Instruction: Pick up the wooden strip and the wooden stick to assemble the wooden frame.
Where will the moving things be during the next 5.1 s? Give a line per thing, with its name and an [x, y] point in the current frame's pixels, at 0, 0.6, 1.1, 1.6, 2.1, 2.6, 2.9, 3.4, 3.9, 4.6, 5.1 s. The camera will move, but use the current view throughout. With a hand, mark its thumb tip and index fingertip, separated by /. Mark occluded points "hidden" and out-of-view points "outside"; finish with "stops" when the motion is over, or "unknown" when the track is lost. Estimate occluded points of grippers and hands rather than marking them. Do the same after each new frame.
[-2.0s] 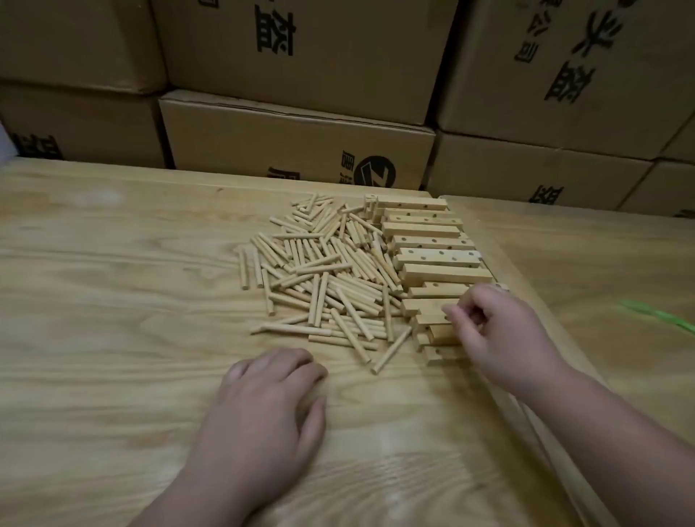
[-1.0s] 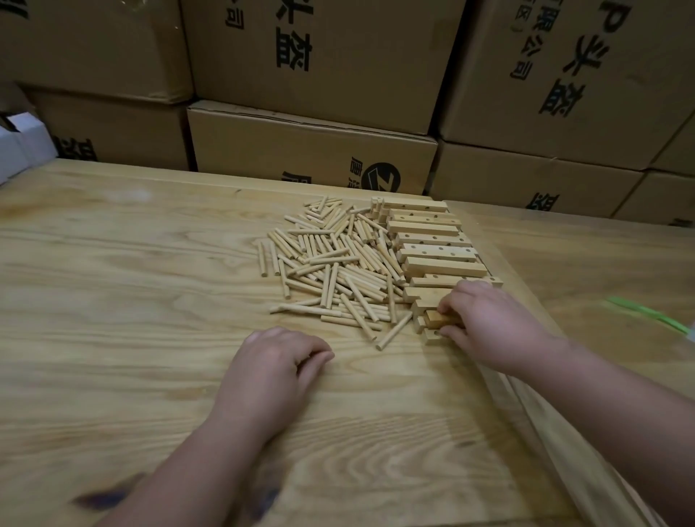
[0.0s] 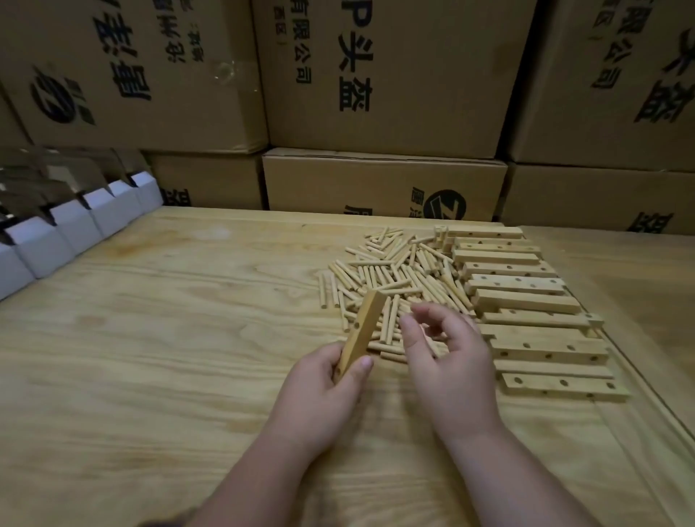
darker wooden strip with holes: [359, 335] [323, 297] [366, 336] [358, 339] [352, 358] [358, 366] [358, 368] [344, 372] [351, 365] [323, 312] [344, 318]
round wooden stick: [419, 350] [416, 342] [430, 317] [424, 312] [423, 314] [409, 323] [411, 323] [400, 333] [403, 326] [324, 248] [382, 266]
left hand: [368, 359]/[367, 368] [324, 308]/[335, 321] [353, 325]/[373, 312] [356, 307]/[385, 318] [355, 305]/[382, 320] [365, 309]/[378, 322] [367, 314]/[377, 323] [363, 307]/[373, 327] [364, 315]/[378, 322] [313, 300]/[339, 291] [332, 300]/[363, 296]
right hand: [403, 317]/[411, 312] [406, 337]/[409, 336] [434, 325]/[426, 313] [437, 322]/[436, 309] [441, 321]/[435, 314] [424, 327]/[420, 320] [429, 327]/[422, 323] [414, 333]/[409, 341] [409, 324]/[397, 328] [402, 362]/[407, 361] [406, 340]/[402, 332]

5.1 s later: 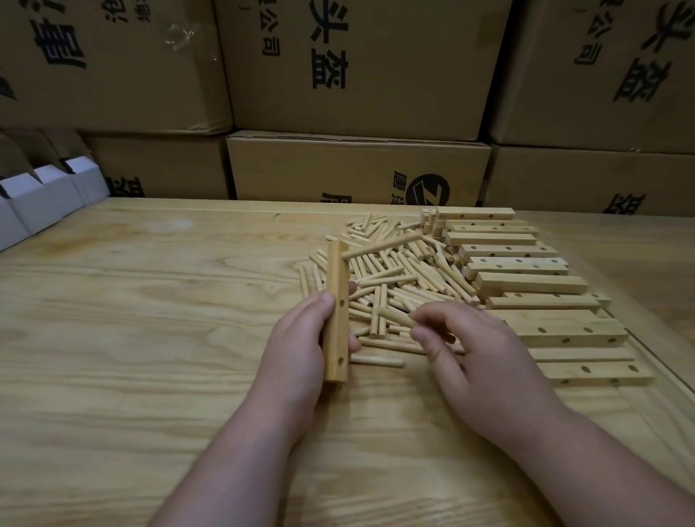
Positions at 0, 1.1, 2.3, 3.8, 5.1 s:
darker wooden strip with holes: [338, 311] [364, 323] [349, 314] [299, 291] [325, 286]
round wooden stick: [381, 246] [424, 279] [390, 256] [324, 226] [296, 216]
round wooden stick: [407, 347] [415, 329] [395, 303] [341, 269] [346, 239]
round wooden stick: hidden hidden hidden [362, 334] [399, 264]
left hand: [322, 290]/[359, 283] [362, 302]/[383, 341] [335, 295]/[362, 319] [276, 274]/[314, 276] [318, 279]/[325, 275]
right hand: [416, 331]/[409, 323] [408, 334]/[407, 321] [400, 318]/[412, 273] [402, 337]/[395, 334] [392, 327]/[400, 290]

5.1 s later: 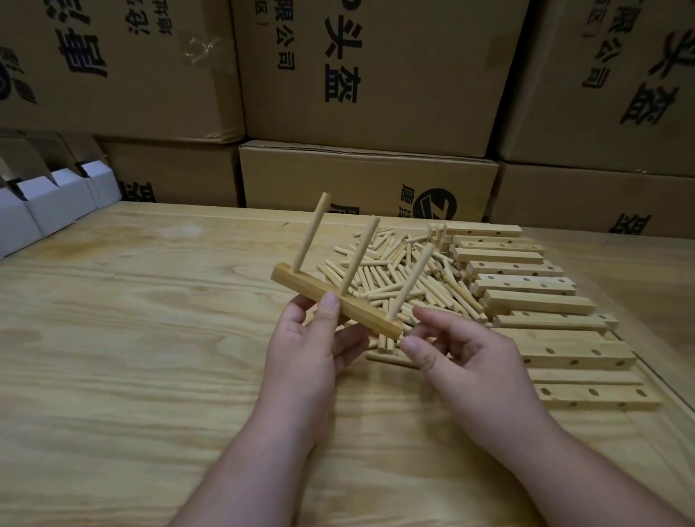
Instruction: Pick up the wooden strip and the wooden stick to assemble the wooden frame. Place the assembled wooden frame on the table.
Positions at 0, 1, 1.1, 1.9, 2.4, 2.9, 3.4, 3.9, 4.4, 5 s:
darker wooden strip with holes: [337, 301] hidden hidden [285, 231] stops
round wooden stick: [312, 231] hidden hidden [259, 205] stops
round wooden stick: [359, 255] hidden hidden [284, 206] stops
round wooden stick: [410, 281] hidden hidden [310, 209] stops
pale wooden strip with holes: hidden hidden hidden hidden [548, 339] [541, 325] [533, 311] [404, 341] [371, 323] [365, 336]
round wooden stick: hidden hidden hidden hidden [444, 344] [444, 344] [444, 344] [444, 344] [430, 331] [416, 291]

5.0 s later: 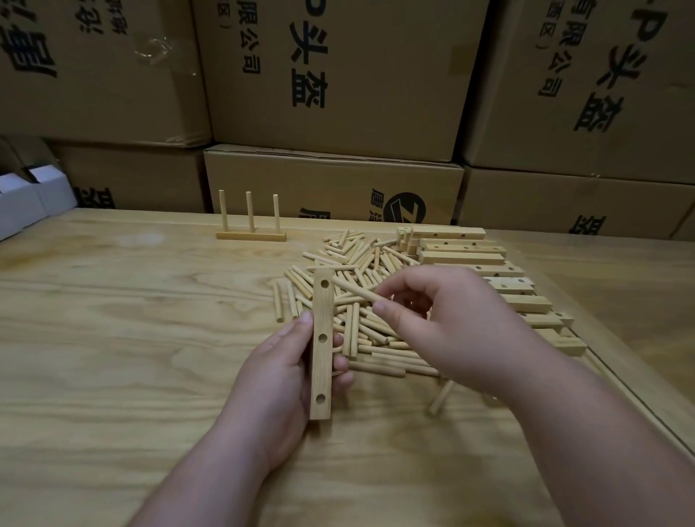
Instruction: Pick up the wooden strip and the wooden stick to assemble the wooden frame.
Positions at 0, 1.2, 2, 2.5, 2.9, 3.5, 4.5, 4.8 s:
pale wooden strip with holes: [323, 343] [318, 377] [327, 395] [327, 399] [330, 369] [304, 337] [309, 339] [312, 338]
round wooden stick: [369, 296] [376, 308] [374, 323] [377, 326] [384, 304] [300, 259] [361, 277] [363, 281]
round wooden stick: [371, 368] [371, 368] [371, 368] [371, 368] [371, 368] [357, 367] [361, 333] [360, 334]
left hand: [312, 311]/[336, 312] [316, 307]/[349, 329] [333, 322]/[356, 339] [340, 324]/[358, 339] [326, 313]/[356, 329] [292, 320]/[316, 313] [306, 304]/[338, 310] [307, 304]/[337, 310]
right hand: [374, 303]/[375, 302] [372, 306]/[368, 307] [360, 324]/[363, 324] [363, 328]/[368, 332] [368, 308]/[371, 310] [366, 369]/[378, 367] [364, 336]/[372, 339] [345, 340]/[347, 337]

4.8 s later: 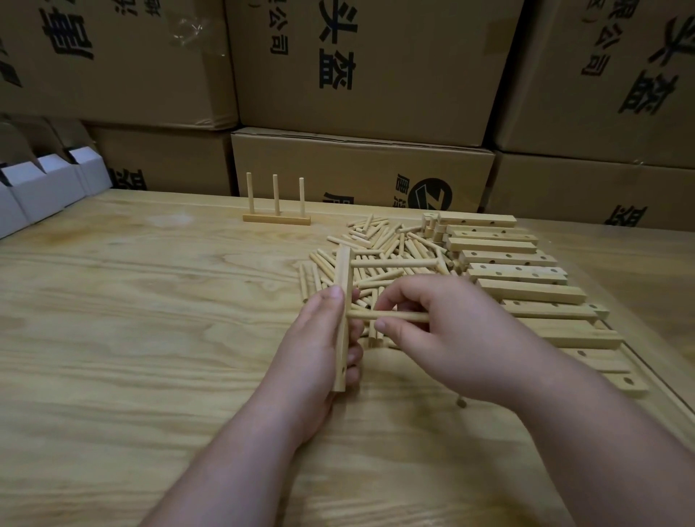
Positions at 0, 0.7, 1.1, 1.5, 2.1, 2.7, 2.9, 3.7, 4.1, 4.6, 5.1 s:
pale wooden strip with holes: [342, 317] [343, 316] [345, 319] [346, 320] [349, 317] [323, 322] [321, 321] [324, 320] [324, 314] [320, 311] [328, 312]
round wooden stick: [394, 263] [393, 259] [395, 260] [396, 262] [398, 256] [333, 248] [332, 248] [348, 250] [355, 247] [354, 245] [363, 244]
round wooden stick: [391, 315] [390, 314] [389, 315] [390, 317] [396, 310] [346, 278] [344, 280] [362, 290] [367, 290] [366, 290] [371, 290]
round wooden stick: [467, 387] [467, 387] [467, 387] [467, 387] [467, 387] [471, 389] [465, 383] [412, 342] [380, 352] stops
left hand: [336, 284]/[366, 292] [337, 285]/[368, 281] [340, 288]/[372, 289] [340, 290]/[379, 294] [340, 285]/[379, 293] [310, 291]/[345, 304] [307, 290]/[344, 302] [317, 289]/[351, 297] [316, 285]/[349, 288] [312, 281]/[341, 281] [322, 288]/[356, 285]
right hand: [376, 320]/[378, 317] [371, 314]/[362, 308] [372, 313]/[365, 314] [372, 314]/[366, 322] [376, 311]/[376, 311] [480, 377]/[448, 384] [475, 381]/[449, 389] [402, 347]/[407, 346] [368, 352]/[371, 358] [355, 359]/[357, 361] [353, 349]/[352, 341]

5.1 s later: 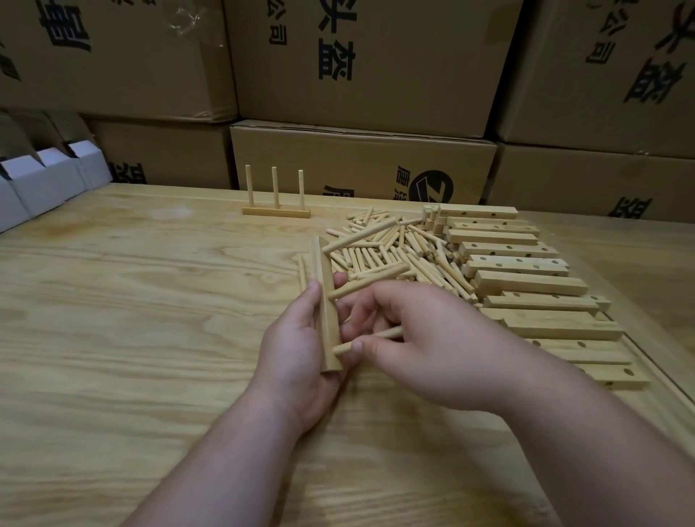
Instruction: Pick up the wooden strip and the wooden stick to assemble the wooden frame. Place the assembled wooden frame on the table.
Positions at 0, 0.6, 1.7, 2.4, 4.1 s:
pale wooden strip with holes: [326, 303] [347, 319] [315, 269] [272, 230] [274, 216]
round wooden stick: [361, 235] [393, 241] [276, 232] [245, 195] [249, 189]
round wooden stick: [369, 280] [381, 276] [329, 222] [273, 202] [274, 191]
round wooden stick: [371, 339] [364, 325] [371, 210] [299, 203] [300, 193]
left hand: [320, 279]/[354, 276] [356, 293]/[390, 301] [310, 286]/[362, 298] [305, 270]/[324, 290] unknown
right hand: [350, 339]/[349, 331] [437, 262]/[416, 277] [375, 270]/[360, 257] [301, 231]/[302, 227] unknown

